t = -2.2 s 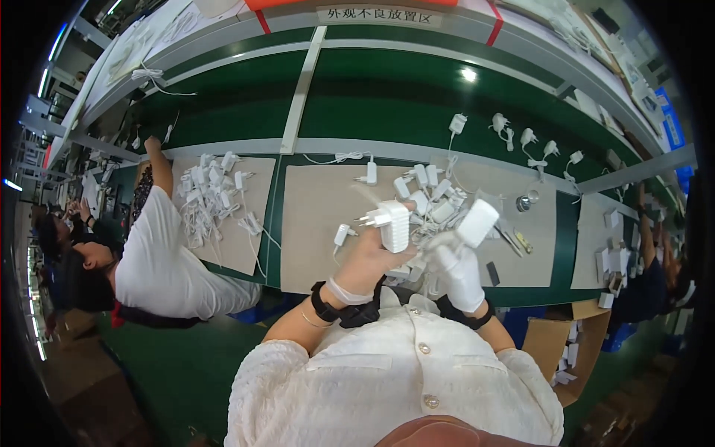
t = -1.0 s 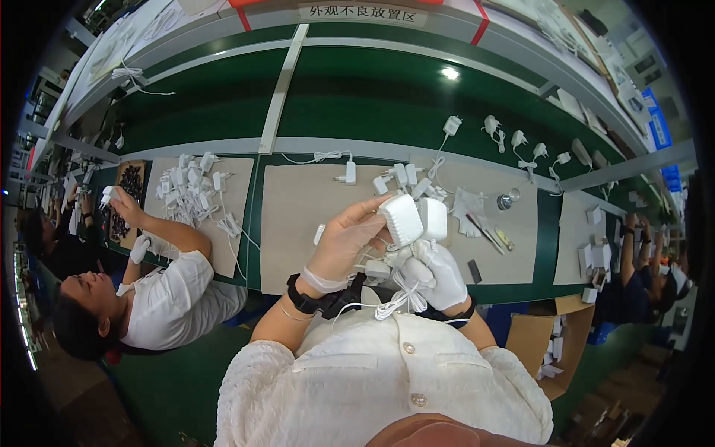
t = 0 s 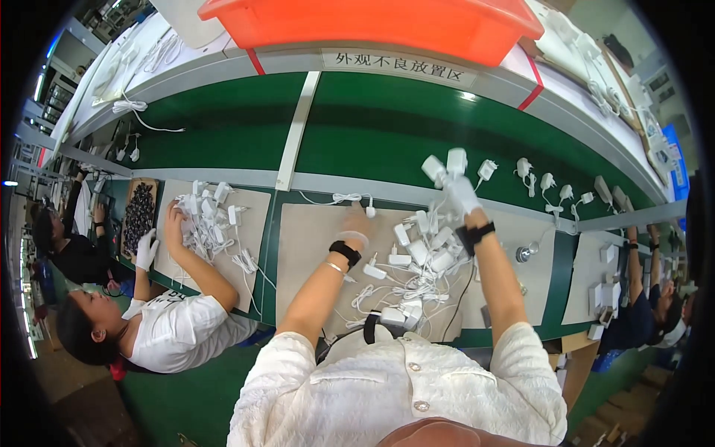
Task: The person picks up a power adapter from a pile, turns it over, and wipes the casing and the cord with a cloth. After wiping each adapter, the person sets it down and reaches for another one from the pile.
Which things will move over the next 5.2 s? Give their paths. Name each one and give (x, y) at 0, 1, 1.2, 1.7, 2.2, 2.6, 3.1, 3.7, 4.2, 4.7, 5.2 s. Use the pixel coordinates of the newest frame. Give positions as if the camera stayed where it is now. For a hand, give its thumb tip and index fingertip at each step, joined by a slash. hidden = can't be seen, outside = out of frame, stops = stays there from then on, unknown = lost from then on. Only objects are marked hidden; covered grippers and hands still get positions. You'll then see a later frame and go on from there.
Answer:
white power adapter with cord: (433, 169) (458, 153) stops
white power adapter with cord: (457, 161) (459, 141) stops
white power adapter with cord: (370, 210) (383, 273) (391, 280) (404, 278) (402, 274) (398, 240) (400, 190) (457, 153) stops
white power adapter with cord: (338, 280) (338, 280) (338, 280) (338, 280) (338, 280) (336, 278) (333, 276) (331, 273) (327, 289) (354, 291) (354, 291)
white power adapter with cord: hidden hidden hidden hidden hidden hidden hidden (356, 261) (372, 248) (388, 283) (405, 251)
left hand: (373, 212)/(358, 209) (379, 264)/(392, 239) (370, 253)/(400, 254) (377, 268)/(399, 264) (380, 290)/(397, 262) (347, 265)/(359, 256) (350, 255)/(336, 253) (332, 282)/(328, 263) (327, 296)/(334, 265) (377, 299)/(376, 258) (369, 282)/(376, 252)
right hand: (440, 174)/(439, 180) (418, 271)/(403, 286) (420, 274)/(405, 304) (444, 275)/(443, 289) (409, 287)/(399, 282) (412, 263)/(401, 274) (421, 204)/(415, 216) (371, 271)/(374, 269) (385, 266)/(387, 269) (397, 310)/(407, 309) (421, 281)/(411, 294)

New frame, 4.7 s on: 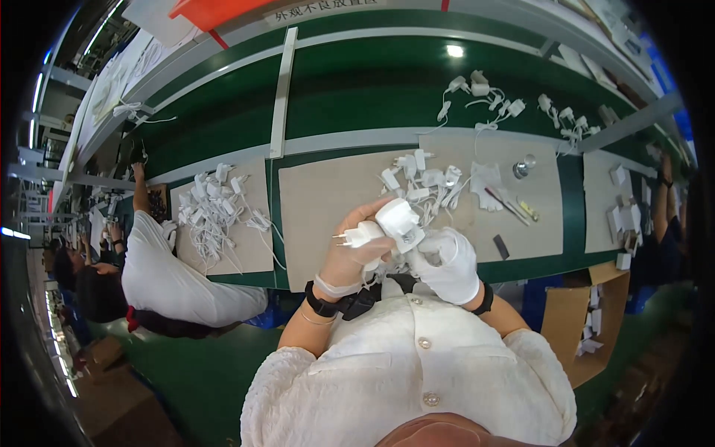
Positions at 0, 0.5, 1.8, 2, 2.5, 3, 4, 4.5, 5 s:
white power adapter with cord: (364, 235) (368, 235) (303, 225) (298, 203) (335, 214) (323, 216) (325, 189) (315, 194) (328, 190)
white power adapter with cord: (399, 221) (414, 184) (417, 97) (429, 98) (397, 192) (350, 187) (410, 99) (383, 73) (383, 73)
left hand: (388, 239)/(382, 197) (378, 222)/(383, 193) (333, 237)/(349, 201) (344, 217)/(340, 185) (406, 220)/(385, 176) (385, 218)/(367, 183) (316, 181)/(344, 172) (316, 200)/(327, 177) (346, 196)/(353, 172)
right hand: (413, 250)/(424, 247) (434, 214)/(426, 230) (440, 102)/(440, 114) (449, 115)/(458, 135) (403, 198)/(389, 197) (380, 212)/(379, 178) (421, 108)/(425, 110) (342, 229)/(350, 212) (364, 215)/(369, 221)

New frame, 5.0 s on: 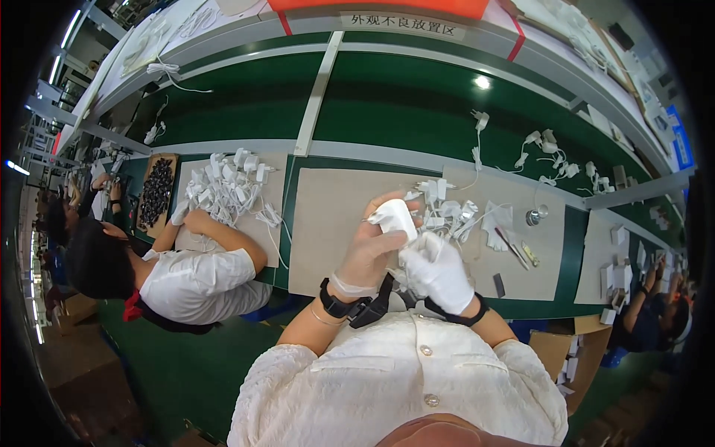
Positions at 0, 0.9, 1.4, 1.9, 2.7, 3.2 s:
white power adapter with cord: (395, 220) (434, 201) (425, 199) (436, 170) (487, 134) (487, 134)
white power adapter with cord: hidden hidden hidden hidden (387, 233) (418, 211)
left hand: (400, 226)/(408, 200) (427, 217)/(423, 199) (415, 215)/(414, 199) (397, 217)/(394, 204) (384, 244)/(393, 217) (392, 217)/(398, 195)
right hand: (408, 247)/(410, 254) (446, 233)/(431, 240) (431, 233)/(419, 243) (451, 183)/(444, 203) (396, 245)/(396, 230) (433, 231)/(420, 248)

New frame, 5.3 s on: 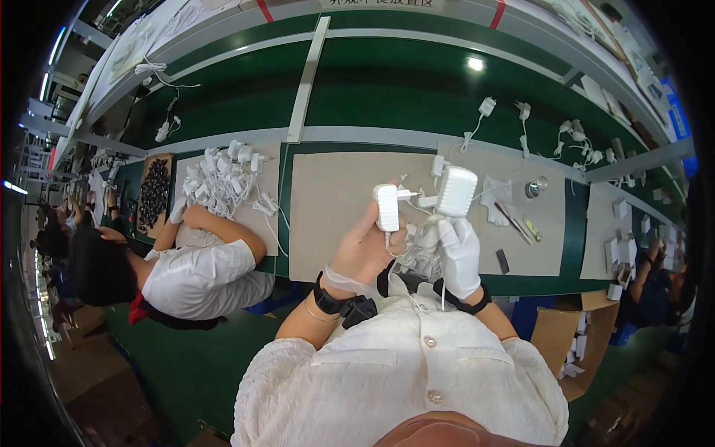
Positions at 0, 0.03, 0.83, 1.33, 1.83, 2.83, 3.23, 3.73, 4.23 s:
white power adapter with cord: (455, 191) (451, 195) (464, 225) (447, 201) (449, 147) (481, 93) stops
white power adapter with cord: (387, 207) (385, 207) (410, 232) (415, 211) (423, 156) (447, 82) stops
white power adapter with cord: hidden hidden hidden hidden hidden (403, 166) (410, 172) (436, 174) (447, 179)
left hand: (372, 207)/(397, 185) (370, 207)/(396, 186) (401, 223)/(406, 186) (413, 209)/(412, 190) (395, 186)/(396, 177) (386, 189)/(399, 155) (401, 173)/(408, 152) (408, 166)/(419, 172) (437, 172)/(434, 155)
right hand: (443, 221)/(433, 220) (434, 226)/(428, 224) (416, 256)/(429, 231) (447, 231)/(437, 225) (446, 175)/(441, 172) (404, 223)/(402, 225) (440, 197)/(431, 217) (447, 206)/(431, 219) (453, 212)/(445, 206)

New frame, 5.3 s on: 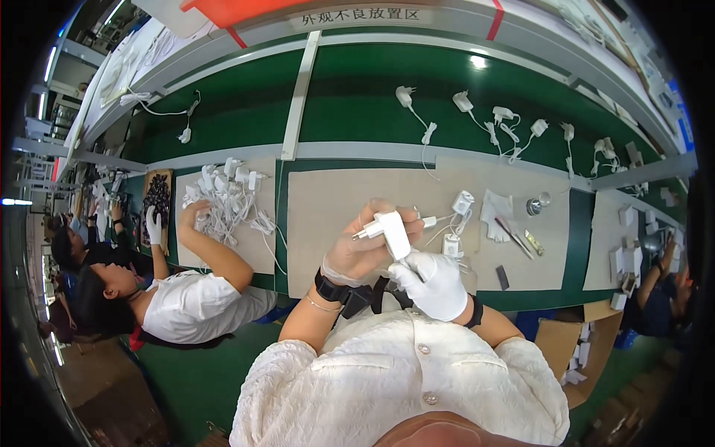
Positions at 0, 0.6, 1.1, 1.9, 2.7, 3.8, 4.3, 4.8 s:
white power adapter with cord: (392, 234) (400, 223) (425, 232) (414, 196) (410, 112) stops
white power adapter with cord: hidden hidden hidden hidden (380, 229) (310, 249) (309, 243) (370, 174)
left hand: (382, 236)/(392, 206) (393, 208)/(403, 204) (420, 250)/(423, 213) (413, 209)/(398, 198) (379, 232)/(396, 220) (379, 233)/(388, 206) (377, 234)/(388, 208) (386, 223)/(390, 212)
right hand: (396, 272)/(404, 266) (421, 242)/(408, 258) (428, 242)/(417, 237) (435, 198)/(428, 215) (411, 236)/(414, 227) (422, 242)/(410, 263) (407, 247)/(398, 252) (414, 197)/(411, 196)

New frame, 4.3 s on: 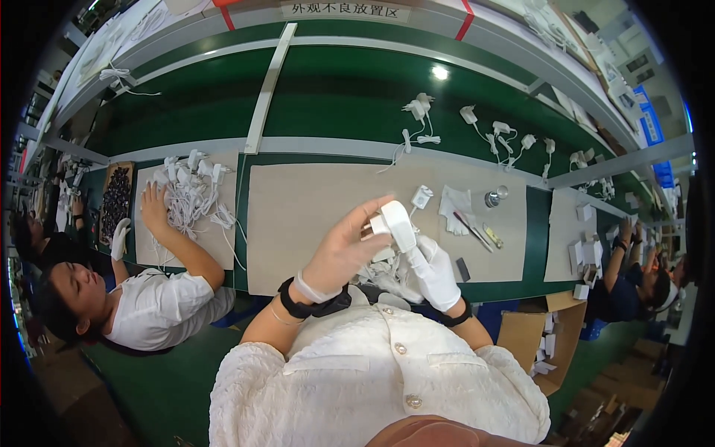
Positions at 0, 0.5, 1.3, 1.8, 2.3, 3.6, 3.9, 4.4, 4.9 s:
white power adapter with cord: (397, 226) (388, 163) (386, 91) stops
white power adapter with cord: hidden hidden (363, 223) (357, 223) (359, 203) (375, 109) stops
white power adapter with cord: hidden hidden hidden hidden hidden hidden (352, 223) (328, 215) (330, 221)
left hand: (387, 231)/(394, 203) (366, 225)/(371, 214) (360, 226)/(359, 216) (346, 230)/(349, 197) (344, 205)/(358, 207) (366, 239)/(361, 228) (359, 231)/(358, 216) (324, 223)/(331, 186) (320, 230)/(328, 190)
right hand: (408, 246)/(396, 252) (403, 196)/(398, 196) (370, 236)/(379, 233) (359, 253)/(370, 243) (386, 220)/(368, 235) (395, 169)/(409, 171) (388, 189)/(401, 187) (347, 245)/(338, 243) (356, 236)/(355, 224)

